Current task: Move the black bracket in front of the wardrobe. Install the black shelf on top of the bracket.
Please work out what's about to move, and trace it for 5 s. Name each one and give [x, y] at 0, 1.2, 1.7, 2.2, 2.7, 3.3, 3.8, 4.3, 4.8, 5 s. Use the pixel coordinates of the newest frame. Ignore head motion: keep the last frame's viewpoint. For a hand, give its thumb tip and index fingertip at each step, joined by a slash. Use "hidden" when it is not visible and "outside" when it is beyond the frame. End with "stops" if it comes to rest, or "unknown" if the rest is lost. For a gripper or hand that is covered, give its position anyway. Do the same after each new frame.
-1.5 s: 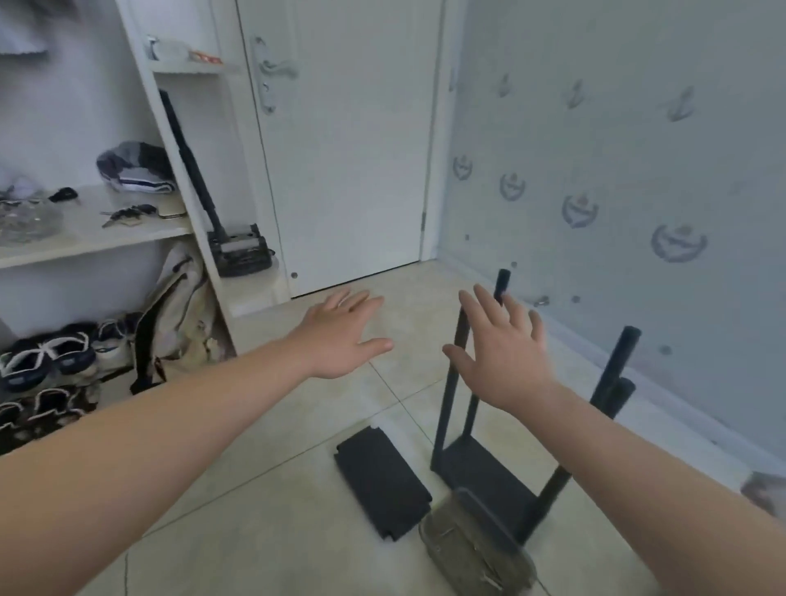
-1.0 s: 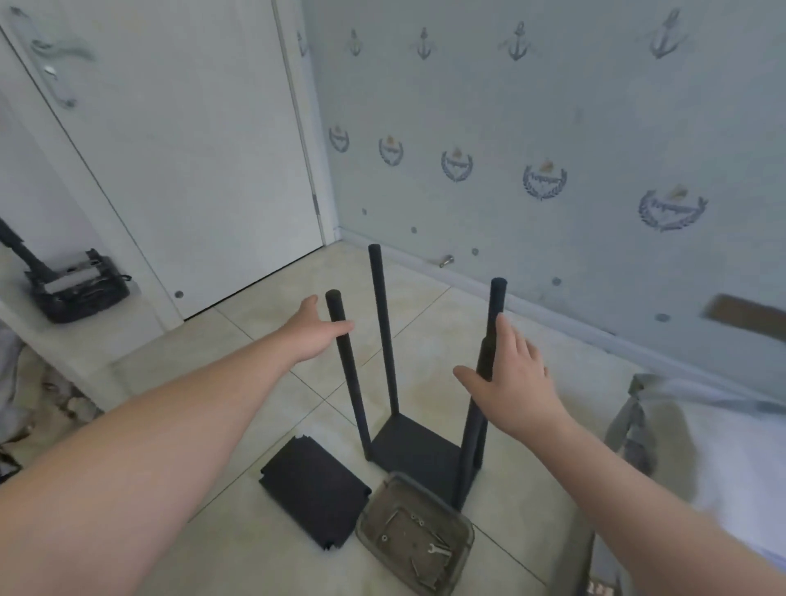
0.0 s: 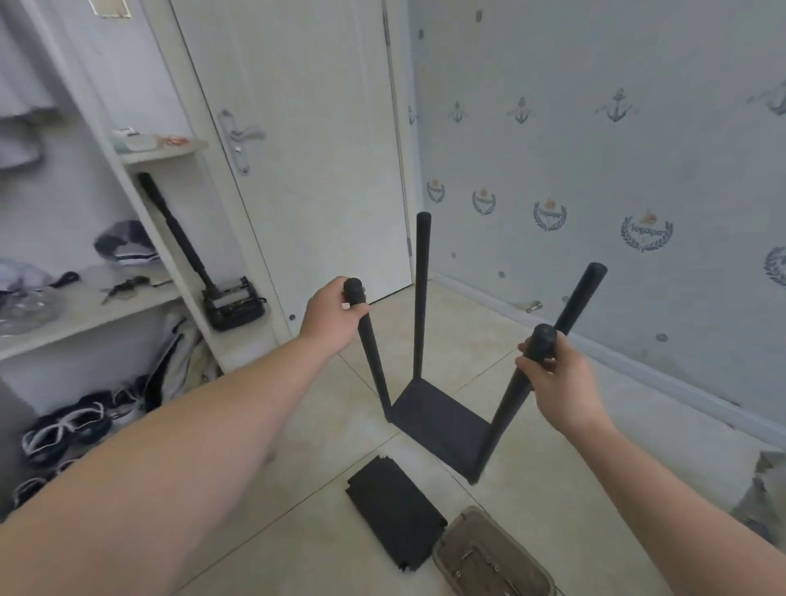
black four-legged rack frame: [448, 362] outside [193, 587] [196, 585] outside outside outside stops
left hand: [361, 308]/[362, 296] outside outside outside outside outside outside outside [390, 549]/[372, 546] [390, 551]/[389, 548]
right hand: [522, 356]/[525, 348] [187, 577]/[185, 544] [229, 562]/[228, 544] [233, 533]/[238, 510] [216, 553]/[218, 529] [214, 564]/[217, 543] outside/[261, 553] [379, 542]/[377, 502] [409, 502]/[411, 479] [408, 506]/[414, 489]

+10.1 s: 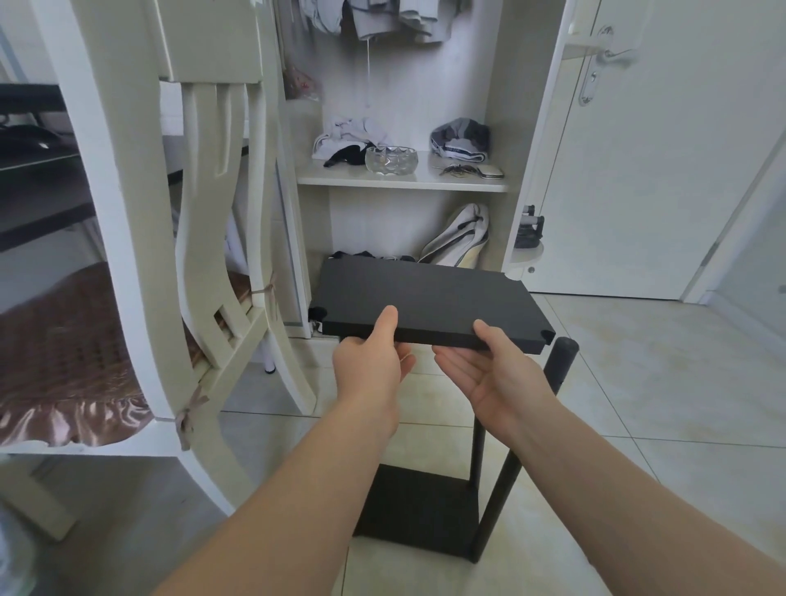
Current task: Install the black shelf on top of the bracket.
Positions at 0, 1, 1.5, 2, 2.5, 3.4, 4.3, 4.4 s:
black four-legged rack frame: [427, 442] [427, 442] [427, 442] [439, 443] [446, 444] [456, 448] [443, 438] [442, 440]
black shelf panel with notched corners: [427, 301] [435, 312] [447, 310] [445, 311] [455, 313] stops
left hand: [390, 309]/[389, 324] [423, 317]/[418, 320] [433, 317]/[426, 320] [436, 317]/[421, 321] [450, 323]/[433, 324] [445, 322]/[426, 327] [354, 282]/[359, 321] [356, 288]/[374, 312]
right hand: [468, 324]/[457, 328] [477, 343]/[465, 346] [487, 335]/[470, 345] [576, 342]/[580, 313] [588, 352]/[592, 341] [516, 337]/[509, 362] [500, 330]/[498, 335] [502, 331]/[500, 335]

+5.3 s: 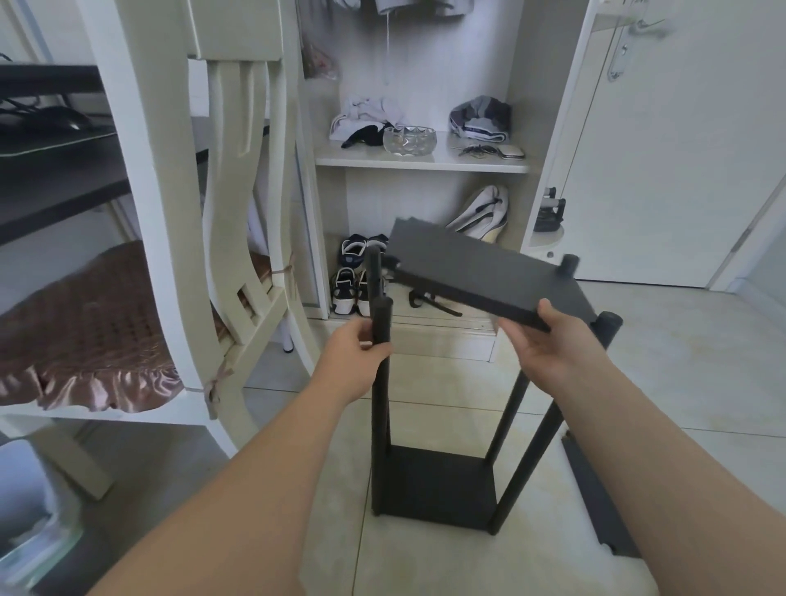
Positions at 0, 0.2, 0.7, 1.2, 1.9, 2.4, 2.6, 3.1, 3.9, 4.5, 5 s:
black shelf panel with notched corners: [486, 273] [487, 291] [483, 300] [480, 310] [467, 323] [469, 334] [464, 330] [470, 355] [459, 401] stops
left hand: [390, 344]/[387, 329] [384, 349]/[382, 335] [386, 345]/[381, 333] [379, 363]/[374, 349] [395, 367]/[381, 391] [432, 341]/[425, 349] [427, 346]/[423, 348] [438, 374]/[429, 370] [437, 420]/[430, 426] [420, 423]/[392, 459] [396, 399]/[383, 389]
right hand: [528, 302]/[523, 306] [521, 311]/[521, 308] [523, 323]/[522, 323] [514, 330]/[515, 330] [505, 342]/[498, 343] [506, 353]/[499, 355] [502, 350]/[496, 349] [505, 382]/[493, 391] [492, 433]/[483, 437] [491, 441]/[485, 441] [490, 440]/[484, 441]

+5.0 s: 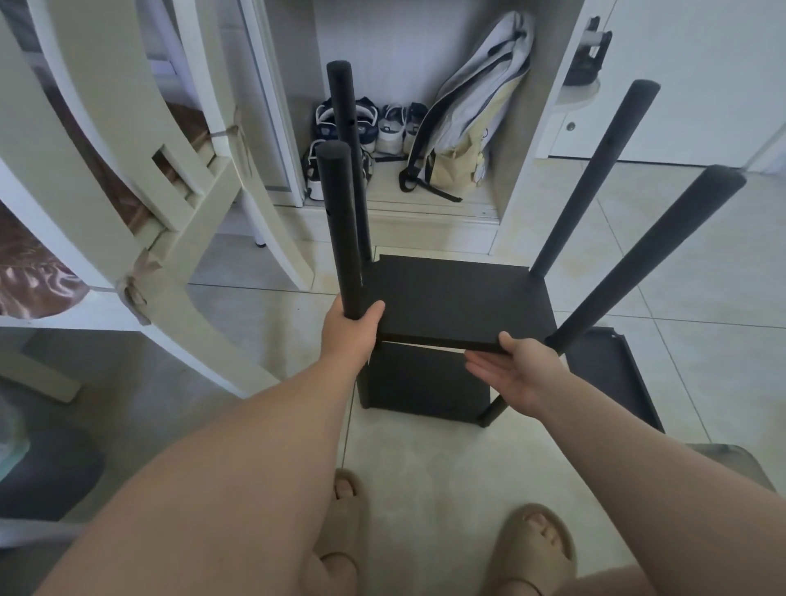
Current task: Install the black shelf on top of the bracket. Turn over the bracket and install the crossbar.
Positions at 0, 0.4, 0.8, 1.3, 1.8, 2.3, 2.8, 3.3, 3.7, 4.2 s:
black four-legged rack frame: [452, 301] [458, 302] [466, 278] [516, 309] [524, 300] [480, 308] [455, 322] [446, 323] [449, 327] [453, 330]
black shelf panel with notched corners: [458, 301] [455, 298] [452, 277] [457, 307] [496, 288] [479, 304] [453, 339] [456, 339] [460, 338] [466, 344]
left hand: [380, 296]/[364, 286] [376, 296]/[361, 281] [382, 255]/[376, 242] [456, 252]/[460, 232] [518, 265]/[516, 234] [485, 307]/[492, 269] [484, 315]/[469, 324] [477, 318]/[476, 326] [478, 332]/[477, 337] [502, 333]/[480, 332]
right hand: [493, 343]/[485, 343] [495, 335]/[485, 343] [520, 314]/[523, 325] [619, 286]/[617, 249] [698, 281]/[696, 227] [588, 318]/[581, 309] [578, 360]/[580, 351] [568, 368]/[580, 365] [556, 379]/[547, 366] [554, 387]/[549, 381]

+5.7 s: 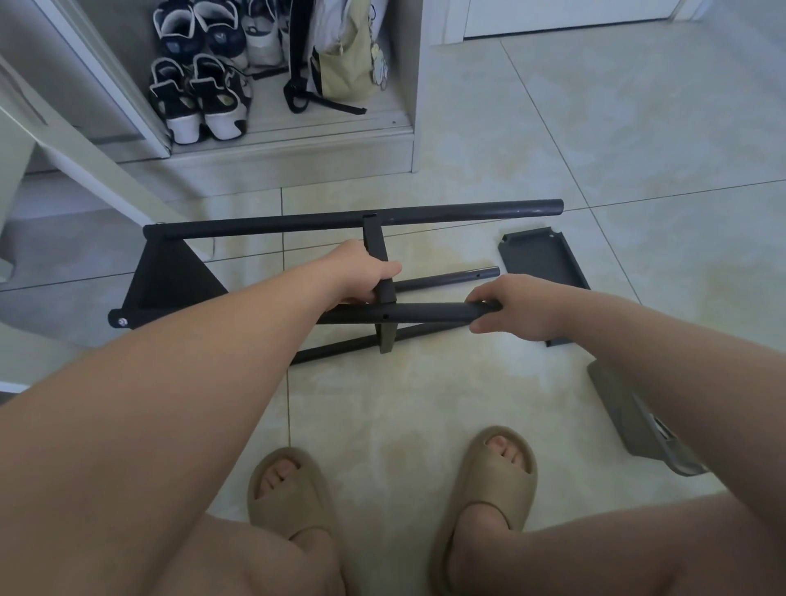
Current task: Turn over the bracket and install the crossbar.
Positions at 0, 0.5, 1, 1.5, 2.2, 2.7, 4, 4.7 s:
black four-legged rack frame: [332, 283] [326, 277] [321, 267] [321, 252] [323, 250] [327, 257] [335, 275] [339, 284]
black shelf panel with notched corners: [381, 283] [378, 278] [374, 267] [370, 254] [369, 249] [378, 248] [380, 277] [383, 288]
left hand: [401, 267]/[388, 277] [397, 257]/[380, 277] [389, 233]/[376, 256] [381, 224]/[372, 244] [376, 218]/[373, 231] [377, 225]/[378, 230] [384, 257]/[383, 265] [387, 266]/[385, 276]
right hand: [467, 323]/[476, 324] [457, 312]/[458, 302] [450, 270]/[447, 271] [443, 259]/[437, 257] [441, 266]/[448, 268] [446, 302]/[459, 300] [459, 310]/[461, 299] [458, 300]/[455, 293]

